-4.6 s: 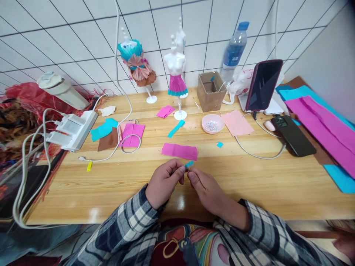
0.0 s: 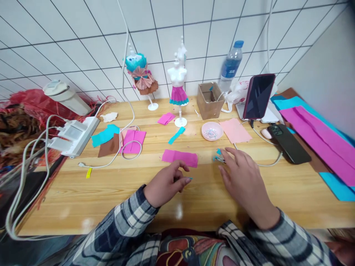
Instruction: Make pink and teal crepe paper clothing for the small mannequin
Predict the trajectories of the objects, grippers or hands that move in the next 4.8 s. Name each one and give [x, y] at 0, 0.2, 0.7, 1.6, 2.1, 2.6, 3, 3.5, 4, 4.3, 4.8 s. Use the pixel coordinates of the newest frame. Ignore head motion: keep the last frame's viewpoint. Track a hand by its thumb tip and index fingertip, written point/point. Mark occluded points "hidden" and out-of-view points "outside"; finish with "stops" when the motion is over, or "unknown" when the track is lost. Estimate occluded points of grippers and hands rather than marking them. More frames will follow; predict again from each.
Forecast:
long narrow teal crepe paper strip: [190, 179] [186, 177] [176, 174] [178, 162] [182, 160] [185, 159] [186, 161] [186, 161] [186, 164] [186, 165] [184, 167]
black thread snips: [220, 159] [230, 164] stops
left hand: [191, 179]/[188, 174] [189, 180]/[186, 174] [167, 166]/[168, 166] [169, 160]/[168, 163] [171, 159]/[169, 161] [174, 159]/[173, 159] [174, 159]/[173, 159] [174, 159]/[174, 159] [174, 160]/[174, 159] [173, 161]/[172, 160] [170, 162]/[171, 161]
right hand: [218, 166]/[216, 156] [191, 180]/[189, 176] [185, 170]/[186, 173] [190, 152]/[192, 155] [195, 156]/[194, 158] [198, 156]/[200, 159] [198, 156]/[199, 160] [197, 162]/[197, 158] [201, 162]/[202, 164] [201, 164]/[203, 167] [201, 166]/[203, 168]

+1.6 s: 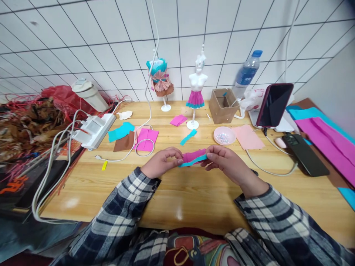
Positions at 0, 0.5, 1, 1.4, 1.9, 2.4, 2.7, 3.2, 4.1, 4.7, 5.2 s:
long narrow teal crepe paper strip: [193, 162] [193, 161] [196, 161] [197, 162] [197, 162] [197, 165] [197, 166] [195, 168] [201, 172] stops
pink crepe paper strip: [193, 156] [193, 155] [196, 155] [196, 157] [197, 157] [197, 159] [197, 160] [195, 162] [198, 163] [194, 163] [194, 163]
left hand: [184, 159]/[182, 162] [183, 159]/[180, 161] [185, 159]/[184, 159] [186, 159]/[184, 159] [185, 160]/[185, 159] [185, 161]/[185, 160] [184, 162]/[184, 161] [182, 162]/[182, 161] [195, 178]/[199, 164] unknown
right hand: [206, 153]/[206, 157] [206, 158]/[206, 161] [209, 159]/[211, 162] [209, 159]/[210, 163] [208, 164]/[208, 161] [212, 165]/[213, 167] [212, 167]/[214, 170] [212, 168]/[214, 171] [211, 172]/[213, 174] [215, 171]/[215, 171] [211, 171]/[215, 175]

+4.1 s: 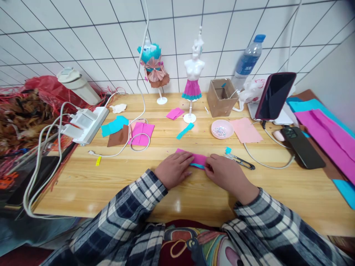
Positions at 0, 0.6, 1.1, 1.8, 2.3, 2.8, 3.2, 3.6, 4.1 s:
pink crepe paper strip: [194, 158] [191, 157] [190, 157] [180, 145] stops
creased pink crepe paper strip: [175, 113] [175, 113] [175, 113] [175, 113] [175, 113] [175, 113] [176, 112] [173, 114] [168, 119]

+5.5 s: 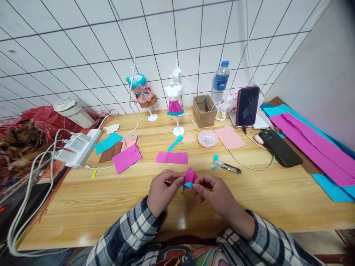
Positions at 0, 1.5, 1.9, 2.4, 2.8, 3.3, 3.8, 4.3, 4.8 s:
left hand: [184, 178]/[183, 180] [175, 183]/[181, 166] [181, 178]/[182, 181] [174, 182]/[177, 181] [178, 189]/[184, 180] [173, 198]/[181, 185] [174, 192]/[179, 180] [175, 189]/[179, 187] [171, 193]/[178, 187]
right hand: [192, 185]/[194, 189] [198, 185]/[200, 186] [201, 177]/[203, 179] [204, 178]/[208, 181] [203, 178]/[206, 180] [204, 178]/[206, 180] [204, 179]/[207, 180] stops

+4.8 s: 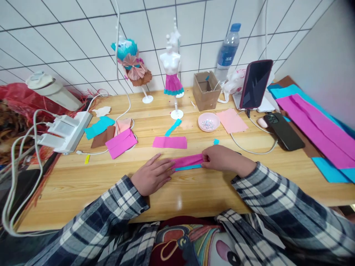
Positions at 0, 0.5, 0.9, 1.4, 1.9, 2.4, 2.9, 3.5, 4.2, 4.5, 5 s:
long narrow teal crepe paper strip: [187, 168] [195, 167] [201, 166] [199, 164] [200, 166] [196, 167] [181, 169] [184, 178] stops
creased pink crepe paper strip: [187, 161] [189, 157] [193, 158] [189, 158] [189, 158] [197, 157] [187, 158] [183, 154] [179, 149] [176, 153] [176, 153]
left hand: [168, 177]/[175, 171] [199, 194]/[203, 168] [196, 191]/[200, 166] [195, 189]/[198, 165] [195, 190]/[198, 165] [189, 184]/[194, 163] [173, 174]/[182, 167] [164, 157]/[176, 156] [163, 156]/[167, 155] [156, 148]/[159, 145] [122, 148]/[122, 148]
right hand: [204, 164]/[207, 163] [202, 163]/[208, 159] [211, 161]/[214, 159] [203, 164]/[203, 163] [204, 164]/[201, 164] [201, 167]/[200, 167] [195, 170]/[188, 168] [199, 166]/[192, 161] [199, 151]/[195, 151] [211, 137]/[208, 138] [210, 136]/[208, 135]

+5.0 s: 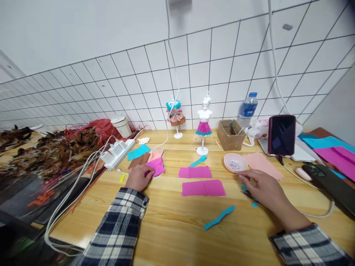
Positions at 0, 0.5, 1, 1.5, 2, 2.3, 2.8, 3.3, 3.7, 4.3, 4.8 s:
long narrow teal crepe paper strip: [220, 218] [220, 218] [220, 218] [220, 218] [220, 218] [214, 196] [217, 193] [222, 192] [224, 200] [214, 215] [214, 215]
creased pink crepe paper strip: [203, 188] [203, 188] [203, 188] [203, 188] [203, 188] [203, 188] [203, 188] [217, 179] [216, 184] [208, 186] [205, 193]
left hand: [154, 172]/[154, 172] [128, 168]/[125, 170] [125, 169]/[122, 173] [155, 176]/[154, 172] [151, 169]/[150, 164] [160, 177]/[159, 177] [167, 181]/[165, 180] [166, 177]/[166, 165] [206, 199]/[211, 190] [202, 194]/[205, 193] [202, 201]/[207, 196]
right hand: [241, 176]/[237, 176] [241, 176]/[238, 176] [240, 175]/[238, 175] [242, 175]/[239, 175] [238, 178]/[233, 177] [221, 196]/[213, 192] [223, 189]/[219, 189] [230, 189]/[227, 190] [236, 194]/[231, 196] [220, 207]/[214, 209] [221, 191]/[214, 188]

